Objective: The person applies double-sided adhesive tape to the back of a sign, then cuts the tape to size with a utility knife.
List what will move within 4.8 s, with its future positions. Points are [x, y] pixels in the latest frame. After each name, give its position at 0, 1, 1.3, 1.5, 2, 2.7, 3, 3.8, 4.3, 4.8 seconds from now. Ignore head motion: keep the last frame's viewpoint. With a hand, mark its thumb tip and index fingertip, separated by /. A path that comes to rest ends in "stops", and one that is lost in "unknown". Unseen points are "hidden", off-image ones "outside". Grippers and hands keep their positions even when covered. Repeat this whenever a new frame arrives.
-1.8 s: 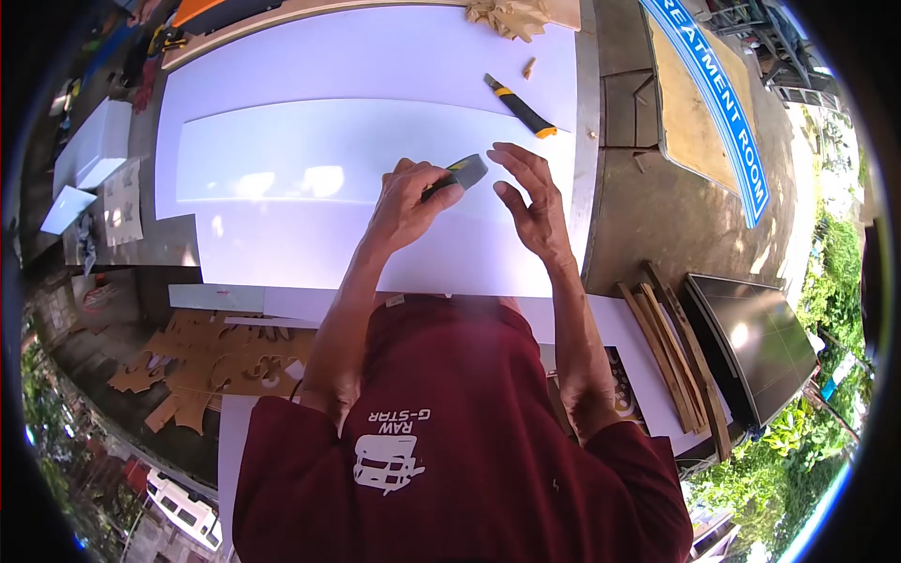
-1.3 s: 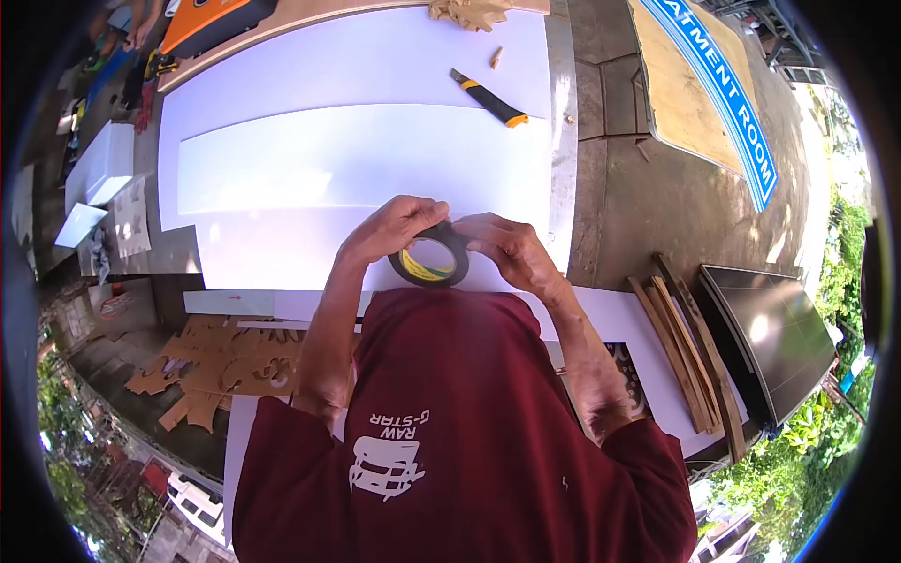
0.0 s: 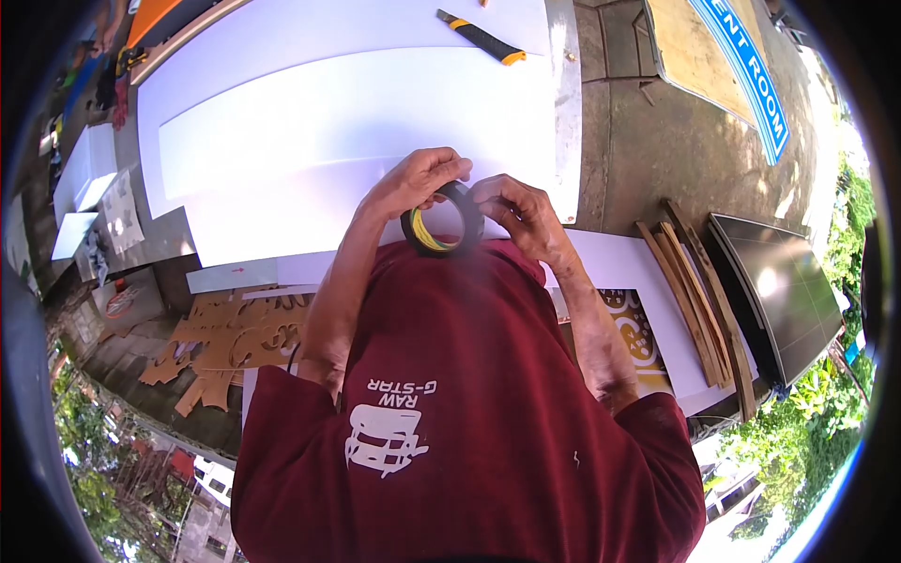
dark double-sided tape roll with yellow core: [442, 220] [438, 192] [420, 183] [417, 140] [333, 135] [426, 85] [472, 77] hidden hidden hidden
black and yellow utility knife: [481, 38] [481, 38] [481, 38] [481, 38] [469, 21] [444, 17] stops
left hand: [468, 160]/[463, 183] [452, 217]/[449, 172] [428, 187]/[432, 184] [427, 144]/[425, 142] [358, 123]/[356, 120] [454, 86]/[448, 90] [498, 83]/[481, 84] [496, 49]/[486, 49] [497, 48]/[489, 51] [496, 52]/[489, 55]
right hand: [485, 206]/[479, 198] [476, 179]/[484, 180] [468, 179]/[475, 179] [482, 128]/[488, 128] [488, 36]/[485, 15] [489, 86]/[487, 91] [521, 87]/[520, 96] [544, 64]/[547, 69] stops

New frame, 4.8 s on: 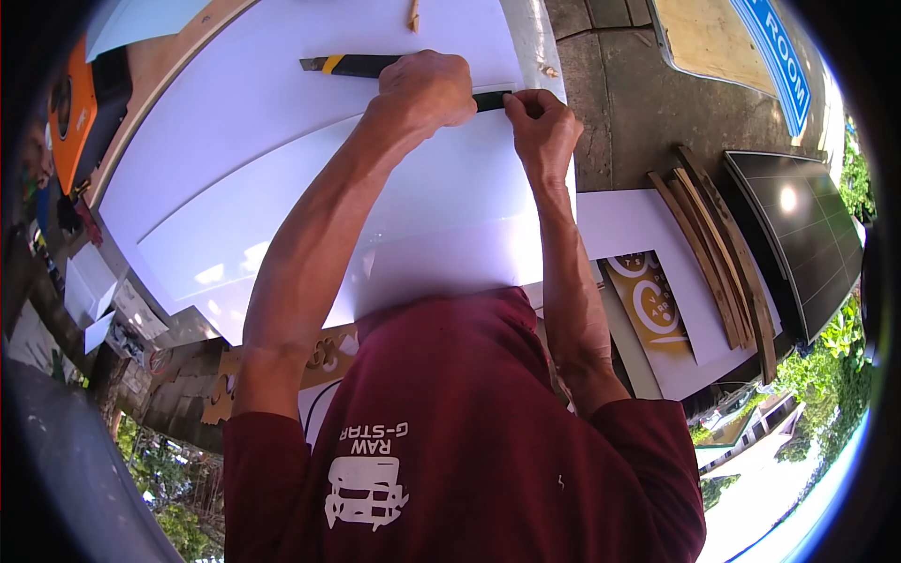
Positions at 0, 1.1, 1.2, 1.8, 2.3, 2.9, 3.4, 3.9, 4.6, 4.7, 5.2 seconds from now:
dark double-sided tape roll with yellow core: hidden [423, 134] [432, 134] [405, 145] [398, 146] [405, 132] [383, 121] [360, 111] [406, 131] [407, 132] [374, 224]
black and yellow utility knife: [366, 65] [366, 65] [366, 65] [359, 66] [546, 134] [512, 130] [506, 127] [505, 132] [531, 96] [529, 93] [562, 172]
left hand: [444, 108]/[437, 110] [460, 107]/[443, 122] [465, 106]/[444, 120] [468, 109]/[442, 125] [448, 108]/[444, 116] [447, 102]/[483, 98] [447, 100]/[476, 98] [456, 105]/[458, 104] [466, 96]/[479, 84] [466, 94]/[480, 83] [408, 182]/[424, 116]
right hand: [512, 99]/[517, 100] [516, 83]/[529, 91] [498, 64]/[508, 67] [367, 74]/[358, 50] [546, 118]/[544, 120] [506, 146]/[521, 136] [503, 142]/[519, 139] [506, 160]/[517, 149] [503, 106]/[534, 113] [499, 107]/[533, 113] [536, 159]/[539, 162]

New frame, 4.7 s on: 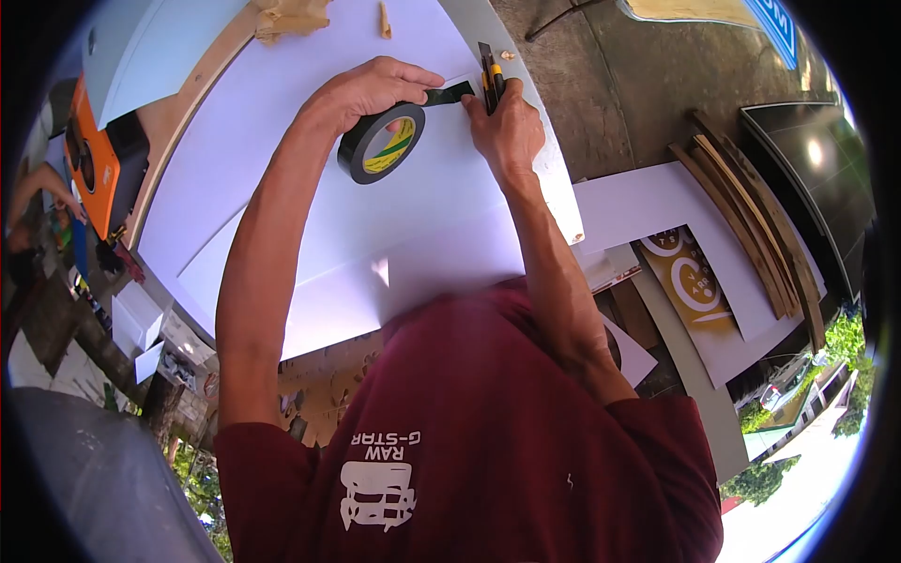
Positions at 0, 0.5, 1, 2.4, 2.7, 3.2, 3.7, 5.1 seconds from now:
dark double-sided tape roll with yellow core: [381, 144] [353, 228] [429, 285] [434, 234] [437, 218] [443, 215] [442, 217] [436, 222]
black and yellow utility knife: [491, 82] [531, 151] [531, 256] [535, 197] [529, 183] [525, 178] [525, 174] [509, 218]
left hand: [424, 98]/[441, 84] [374, 187]/[378, 127] [458, 270]/[465, 221] [472, 208]/[460, 200] [462, 191]/[448, 181] [468, 191]/[454, 179] [472, 189]/[455, 176] [470, 200]/[459, 184]
right hand: [467, 102]/[502, 101] [503, 143]/[511, 146] [503, 249]/[502, 245] [505, 194]/[515, 192] [503, 190]/[518, 185] [503, 191]/[521, 184] [503, 190]/[526, 180] [502, 227]/[521, 228]

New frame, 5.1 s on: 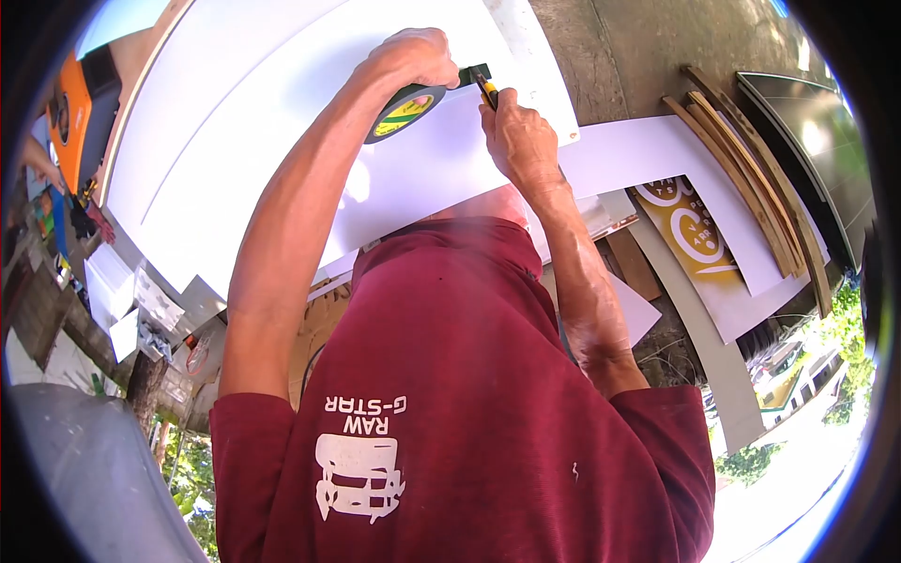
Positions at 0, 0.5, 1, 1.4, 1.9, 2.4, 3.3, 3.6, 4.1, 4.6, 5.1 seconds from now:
dark double-sided tape roll with yellow core: [404, 111] [405, 109] [410, 113] [407, 115] [345, 146] [305, 205] [248, 225] [236, 211] [215, 137] [217, 134] [220, 131]
black and yellow utility knife: [489, 96] [486, 94] [483, 106] [488, 134] [498, 77] [434, 128] [306, 150] [298, 111] [286, 56] stops
left hand: [443, 82]/[431, 72] [442, 81]/[430, 69] [453, 83]/[441, 81] [452, 81]/[441, 79] [387, 99]/[380, 105] [321, 162]/[325, 157] [250, 199]/[264, 179] [241, 165]/[249, 168] [220, 112]/[222, 110] [225, 103]/[225, 105] [225, 101]/[225, 101]
right hand: [482, 110]/[504, 114] [482, 112]/[501, 115] [479, 123]/[495, 127] [487, 151]/[500, 153] [463, 86]/[512, 88] [385, 130]/[403, 128] [274, 160]/[288, 158] [267, 123]/[280, 124] [269, 73]/[286, 73] [272, 70]/[291, 62] [272, 70]/[291, 62]

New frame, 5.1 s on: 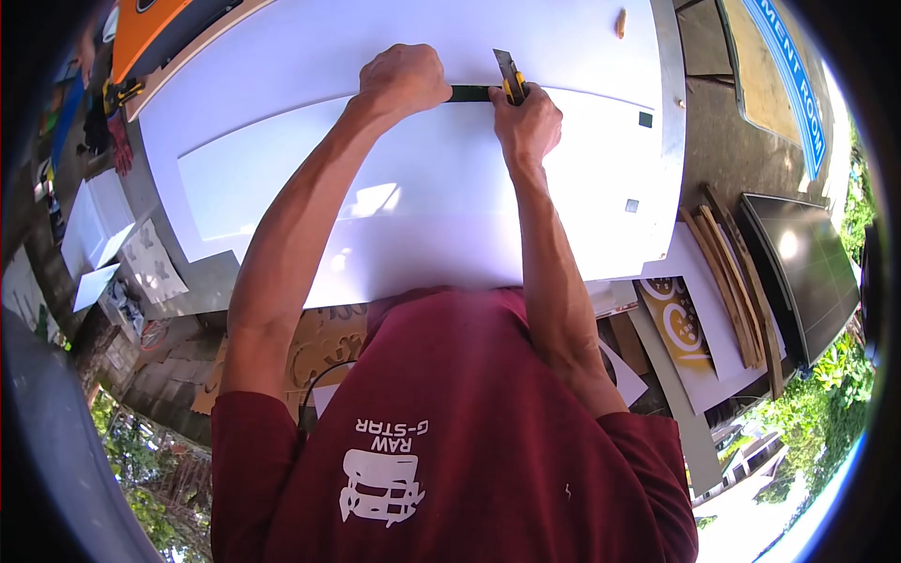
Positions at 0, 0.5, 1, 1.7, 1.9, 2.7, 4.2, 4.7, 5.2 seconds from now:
dark double-sided tape roll with yellow core: [407, 118] [410, 116] [406, 117] [402, 119] [402, 118] [396, 145] [380, 200] [375, 203] [306, 205]
black and yellow utility knife: [514, 87] [506, 84] [503, 127] [491, 115] [487, 112] [476, 139] [456, 215] [515, 206] [519, 165]
long white sign panel: [412, 151] [412, 151] [412, 151] [412, 151] [412, 151] [399, 178] [379, 231] [379, 232] [380, 204]
left hand: [438, 92]/[428, 90] [449, 97]/[438, 93] [444, 92]/[437, 89] [438, 94]/[436, 91] [439, 92]/[438, 90] [444, 116]/[434, 117] [424, 175]/[416, 175] [416, 181]/[410, 180] [317, 158]/[325, 164]
right hand: [493, 94]/[513, 100] [484, 93]/[512, 103] [499, 130]/[505, 138] [484, 126]/[497, 137] [482, 135]/[491, 140] [467, 154]/[479, 158] [449, 226]/[463, 230] [486, 216]/[512, 218] [486, 178]/[523, 173]

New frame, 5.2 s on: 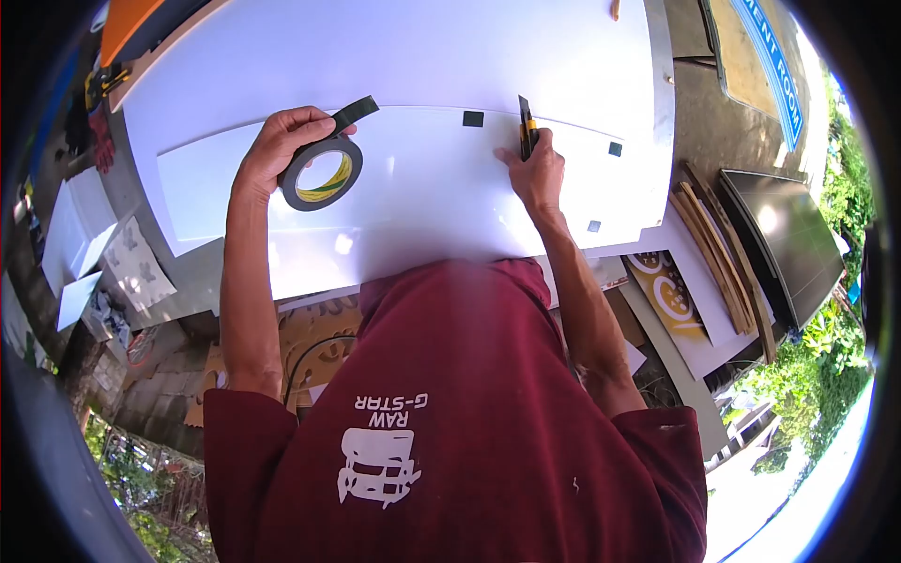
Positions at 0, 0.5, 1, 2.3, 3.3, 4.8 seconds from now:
dark double-sided tape roll with yellow core: [321, 172] [347, 208] [376, 246] hidden [336, 231] [384, 228]
black and yellow utility knife: [528, 135] [495, 80] [476, 208] [493, 208] [484, 207] [461, 232]
left hand: [334, 123]/[341, 130] [348, 160]/[356, 164] [405, 215]/[406, 217] [411, 227]/[398, 223] [408, 220]/[400, 221] [422, 219]/[403, 216]
right hand: [496, 149]/[531, 143] [460, 112]/[502, 97] [447, 204]/[453, 207] [471, 215]/[478, 219] [468, 212]/[478, 211] [457, 242]/[466, 251]

